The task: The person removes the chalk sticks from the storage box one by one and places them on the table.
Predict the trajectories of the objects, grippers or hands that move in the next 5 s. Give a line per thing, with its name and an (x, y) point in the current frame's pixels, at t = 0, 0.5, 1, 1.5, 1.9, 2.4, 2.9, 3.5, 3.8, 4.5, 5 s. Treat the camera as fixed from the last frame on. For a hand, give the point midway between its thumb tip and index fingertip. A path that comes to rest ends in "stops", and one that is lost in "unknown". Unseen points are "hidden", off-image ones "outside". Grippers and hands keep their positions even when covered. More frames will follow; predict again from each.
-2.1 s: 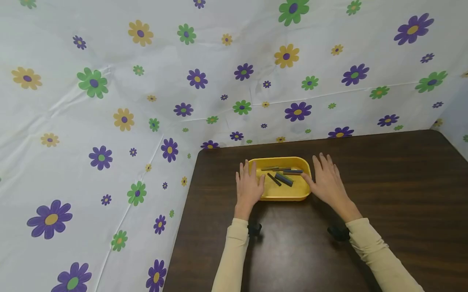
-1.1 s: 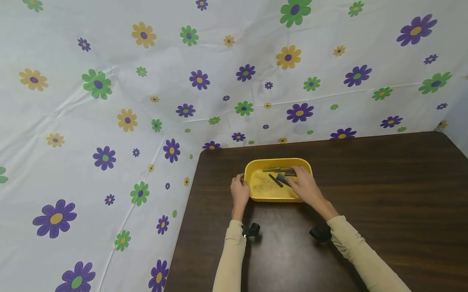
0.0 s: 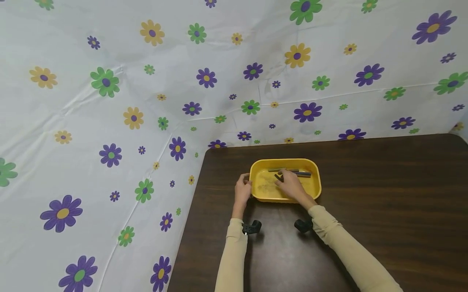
dark green chalk stick: hidden hidden hidden hidden hidden (276, 178) (294, 166) (318, 162) (330, 164) (346, 173) (352, 177)
right hand: (277, 178) (277, 178) (278, 178) (276, 180) (274, 180) (276, 175) (296, 164) (320, 159) (332, 160) (348, 167) (353, 172)

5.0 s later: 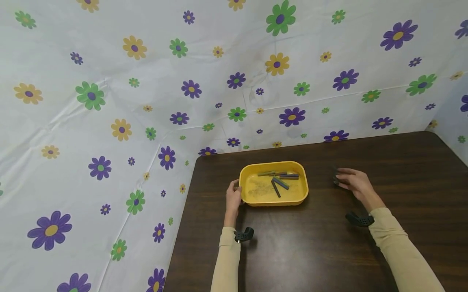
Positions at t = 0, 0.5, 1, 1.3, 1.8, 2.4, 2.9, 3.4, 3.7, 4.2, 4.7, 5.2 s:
right hand: (337, 172) (343, 176) (342, 178) (344, 177) (347, 168) (336, 158) (325, 158) (312, 162) (307, 164) (296, 168) (282, 177) (273, 182)

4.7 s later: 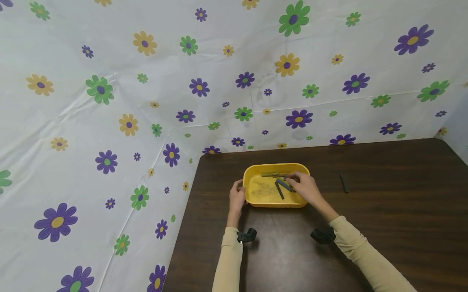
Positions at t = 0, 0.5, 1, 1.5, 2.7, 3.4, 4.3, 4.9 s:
black chalk stick: (279, 191) (279, 191) (277, 184) (276, 184) (271, 186) (268, 185) (285, 174) (296, 174)
right hand: (288, 179) (278, 183) (277, 185) (277, 188) (272, 185) (268, 183) (287, 171) (297, 171)

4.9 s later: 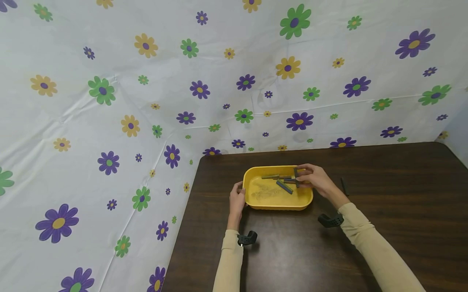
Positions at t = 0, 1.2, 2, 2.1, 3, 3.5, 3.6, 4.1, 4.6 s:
black chalk stick: (296, 177) (324, 177) (344, 181) (345, 182) (351, 186) (348, 186) stops
right hand: (298, 173) (325, 171) (345, 176) (347, 177) (355, 183) (354, 183) (354, 183) (354, 180) (346, 173)

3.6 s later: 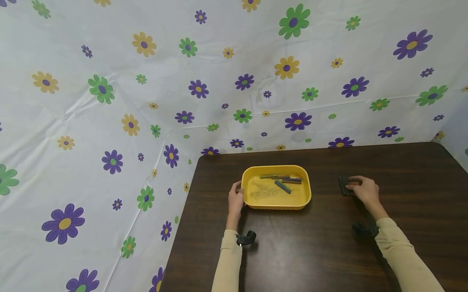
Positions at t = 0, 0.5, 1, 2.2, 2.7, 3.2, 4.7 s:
right hand: (352, 183) (352, 180) (344, 172) (323, 167) (308, 172) (293, 180) (281, 187)

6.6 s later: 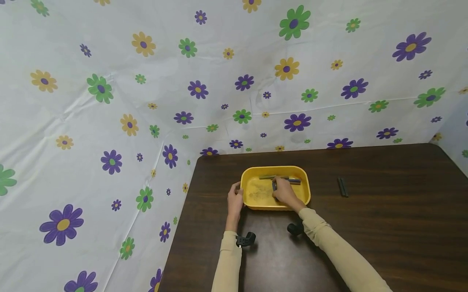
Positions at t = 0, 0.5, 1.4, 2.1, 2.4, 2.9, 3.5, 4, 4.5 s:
blue chalk stick: (274, 187) (272, 188) (282, 185) (293, 179) (297, 177) (308, 178) (324, 180) (340, 182) (350, 183)
right hand: (273, 188) (270, 189) (281, 180) (293, 173) (297, 172) (310, 172) (327, 175) (343, 177) (354, 179)

